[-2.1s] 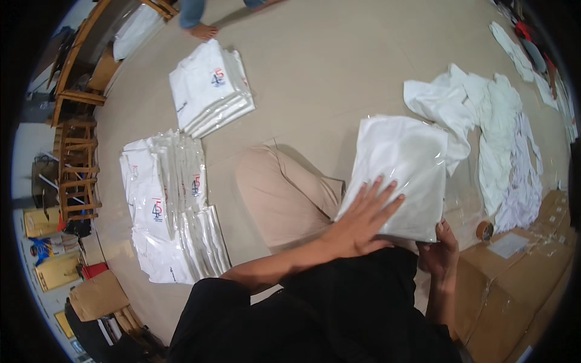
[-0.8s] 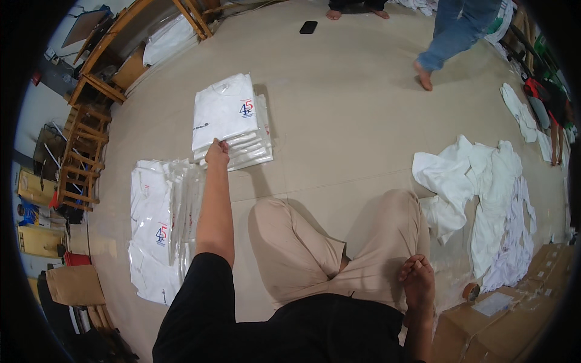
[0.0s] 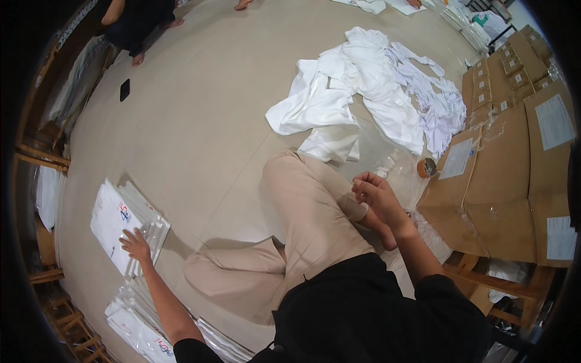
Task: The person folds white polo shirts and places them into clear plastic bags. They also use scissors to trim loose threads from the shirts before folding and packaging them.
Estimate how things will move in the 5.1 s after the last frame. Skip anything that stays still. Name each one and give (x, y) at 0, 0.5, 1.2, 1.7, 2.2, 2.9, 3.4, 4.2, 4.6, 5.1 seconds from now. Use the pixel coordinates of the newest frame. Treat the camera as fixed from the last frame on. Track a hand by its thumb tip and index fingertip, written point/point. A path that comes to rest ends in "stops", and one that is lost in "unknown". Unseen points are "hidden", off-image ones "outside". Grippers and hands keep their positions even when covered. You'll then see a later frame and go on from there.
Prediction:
white polo shirt with logo: (315, 113) (323, 110) (353, 127) (311, 126) (256, 123) (301, 227) (287, 229) (287, 245) (288, 240) (295, 240)
left hand: (133, 228)/(119, 231) (214, 228)/(209, 218) (288, 158)/(259, 129) (196, 136)/(204, 121) (192, 92)/(218, 81) (277, 213)/(287, 209) (296, 254)/(301, 240) (239, 230)/(251, 230) (252, 230)/(249, 222) (299, 225)/(287, 217)
right hand: (358, 182)/(355, 182) (345, 115)/(349, 111) (397, 22)/(368, 14) (372, 43)/(346, 49) (284, 158)/(289, 122) (328, 147)/(330, 149) (292, 232)/(304, 219) (307, 198)/(300, 201) (325, 188)/(308, 189) (323, 189)/(305, 189)

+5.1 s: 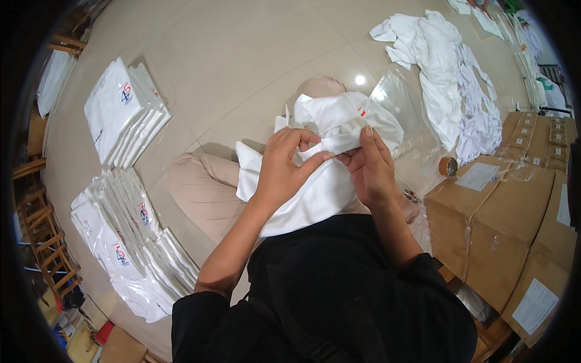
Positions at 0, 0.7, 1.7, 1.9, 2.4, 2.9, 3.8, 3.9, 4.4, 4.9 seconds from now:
white polo shirt with logo: (320, 168) (319, 165) (330, 165) (328, 163) (329, 155) (325, 154) (323, 155) (320, 156) (311, 164) (322, 163)
small thread snips with red handle: (411, 195) (411, 195) (413, 192) (429, 179) (347, 177) (338, 178) (366, 159) (361, 156) (364, 148) (366, 147)
left hand: (325, 155)/(315, 141) (303, 138)/(304, 139) (304, 141)/(302, 138) (303, 143)/(300, 138) (306, 150)/(304, 146) (303, 151)/(299, 149) (296, 154)/(291, 149) (294, 155)/(291, 150) (203, 245)/(196, 233) (325, 151)/(318, 141)
right hand: (368, 127)/(348, 119) (361, 125)/(344, 123) (411, 199)/(417, 194) (424, 177)/(429, 180) (352, 169)/(334, 190) (339, 163)/(330, 186) (347, 156)/(349, 155) (335, 154)/(344, 151) (343, 149)/(347, 156) (339, 148)/(348, 154)

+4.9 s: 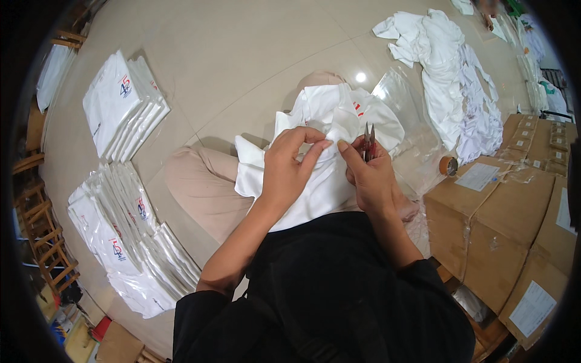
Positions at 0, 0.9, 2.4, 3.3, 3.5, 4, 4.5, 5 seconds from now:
white polo shirt with logo: (322, 159) (321, 152) (319, 155) (324, 149) (319, 154) (323, 146) (310, 131) (332, 96)
small thread snips with red handle: (369, 143) (333, 152) (416, 179) (413, 184) stops
left hand: (326, 147)/(319, 137) (316, 138)/(313, 139) (221, 185)/(213, 169) (303, 105)/(325, 113) (331, 124)/(332, 107) (306, 129)/(287, 108) (307, 89)/(302, 88) (433, 148)/(405, 5)
right hand: (341, 144)/(349, 151) (342, 148)/(327, 166) (411, 176)/(415, 180) (333, 142)/(343, 125) (340, 140)/(351, 122) (365, 170)/(372, 157) (350, 130)/(378, 104) (352, 134)/(383, 64)

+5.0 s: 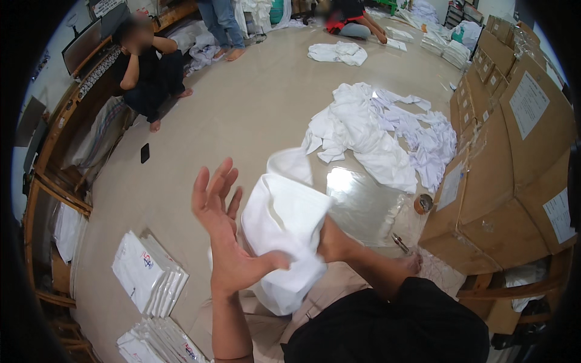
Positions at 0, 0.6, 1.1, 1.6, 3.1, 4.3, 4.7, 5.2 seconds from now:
white polo shirt with logo: (283, 231) (325, 126) (502, 45) (482, 128) stops
white polo shirt with logo: hidden hidden hidden hidden (363, 88) (284, 254) (280, 247) (281, 244)
left hand: (297, 249)/(247, 182) (310, 184)/(276, 104) (299, 231)/(296, 213) (234, 250)/(234, 247) (247, 251)/(244, 246) (261, 243)/(262, 237) (241, 240)/(236, 238) (290, 262)/(286, 257)
right hand: (280, 259)/(274, 209) (313, 183)/(307, 138) unknown

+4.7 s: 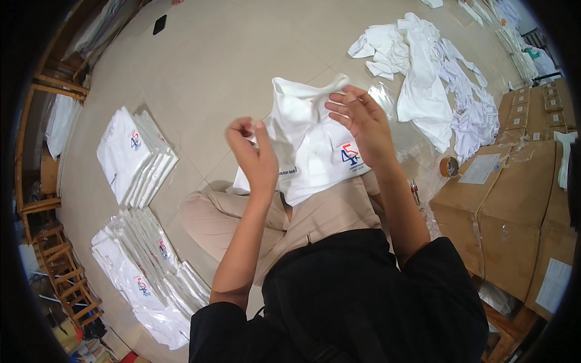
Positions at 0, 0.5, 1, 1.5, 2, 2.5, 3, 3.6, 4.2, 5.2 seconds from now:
left hand: (262, 124)/(257, 119) (307, 166)/(304, 159) (306, 163)/(307, 154) (312, 151)/(312, 145) (313, 143)/(315, 148) (311, 145)/(315, 150) (312, 142)/(317, 154) (318, 155)/(310, 153) (311, 101)/(297, 122) (277, 130)/(288, 121)
right hand: (348, 99)/(340, 93) (310, 155)/(327, 148) (314, 151)/(324, 147) (320, 147)/(325, 145) (323, 148)/(323, 144) (320, 154)/(320, 148) (318, 155)/(320, 148) (324, 130)/(331, 126) (328, 137)/(332, 130) (319, 139)/(316, 99)

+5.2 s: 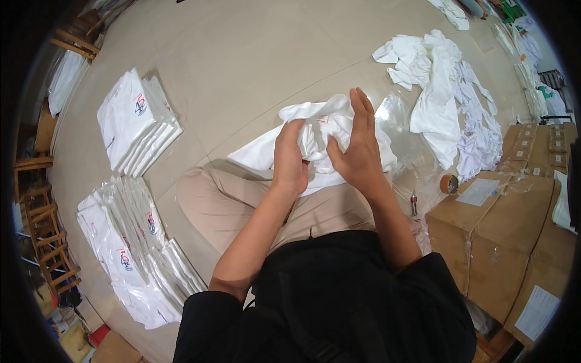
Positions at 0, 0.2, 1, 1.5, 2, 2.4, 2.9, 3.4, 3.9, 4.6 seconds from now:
white polo shirt with logo: (318, 141) (318, 142) (327, 145) (326, 145) (329, 146) (324, 147) (329, 146) (332, 146) (340, 143) (237, 205)
left hand: (298, 117)/(308, 110) (323, 131)/(323, 120) (300, 154)/(305, 150) (287, 123)/(295, 105) (324, 138)/(330, 118) (288, 112)/(291, 110) (303, 149)/(315, 127) (318, 148)/(317, 121) (325, 113)/(330, 103) (69, 287)/(73, 253)
right hand: (338, 134)/(345, 93) (334, 127)/(328, 102) (350, 98)/(343, 117) (342, 134)/(345, 125) (353, 118)/(338, 116) (348, 147)/(343, 143) (357, 128)/(342, 119) (357, 155)/(346, 131) (334, 177)/(332, 168) (342, 140)/(328, 133)

